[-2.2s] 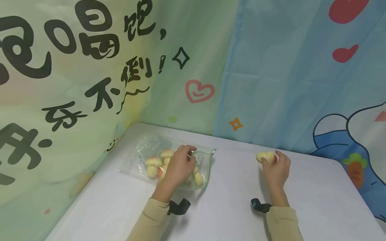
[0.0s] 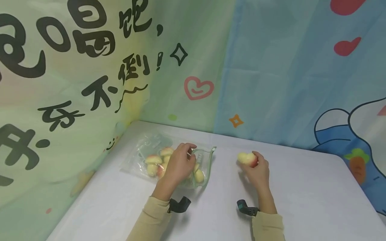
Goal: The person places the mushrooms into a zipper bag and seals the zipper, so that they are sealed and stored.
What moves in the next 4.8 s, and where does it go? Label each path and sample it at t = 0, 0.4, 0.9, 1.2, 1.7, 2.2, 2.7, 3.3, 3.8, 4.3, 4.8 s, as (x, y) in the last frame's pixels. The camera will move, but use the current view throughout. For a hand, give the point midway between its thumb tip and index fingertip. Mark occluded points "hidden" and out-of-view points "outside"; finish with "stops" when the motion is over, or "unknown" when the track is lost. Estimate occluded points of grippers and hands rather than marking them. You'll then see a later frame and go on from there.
clear zipper bag with green seal: (169, 161) (168, 161) (169, 161) (168, 161) (169, 161) (169, 162) (170, 162) (176, 168) (182, 177) stops
yellow mushroom with red-tipped cap: (248, 159) (233, 160) (215, 165) (210, 169) (204, 170) (200, 171) hidden hidden hidden hidden hidden
left hand: (200, 150) (199, 150) (200, 151) (201, 150) (202, 151) (205, 153) (207, 154) (214, 164) (230, 188) (227, 161) (228, 156)
right hand: (250, 156) (236, 157) (219, 164) (213, 167) (206, 169) (205, 169) (201, 169) (228, 157) stops

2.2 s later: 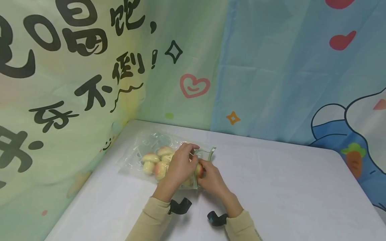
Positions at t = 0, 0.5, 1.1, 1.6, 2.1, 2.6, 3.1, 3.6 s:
clear zipper bag with green seal: (166, 161) (167, 161) (173, 166) (179, 175) stops
left hand: (202, 151) (204, 152) (211, 161) (227, 185) (224, 159) (225, 154) (222, 146) (222, 144)
right hand: (202, 167) (199, 167) (225, 154) (228, 156) (229, 157) (227, 156) (223, 169) (221, 192)

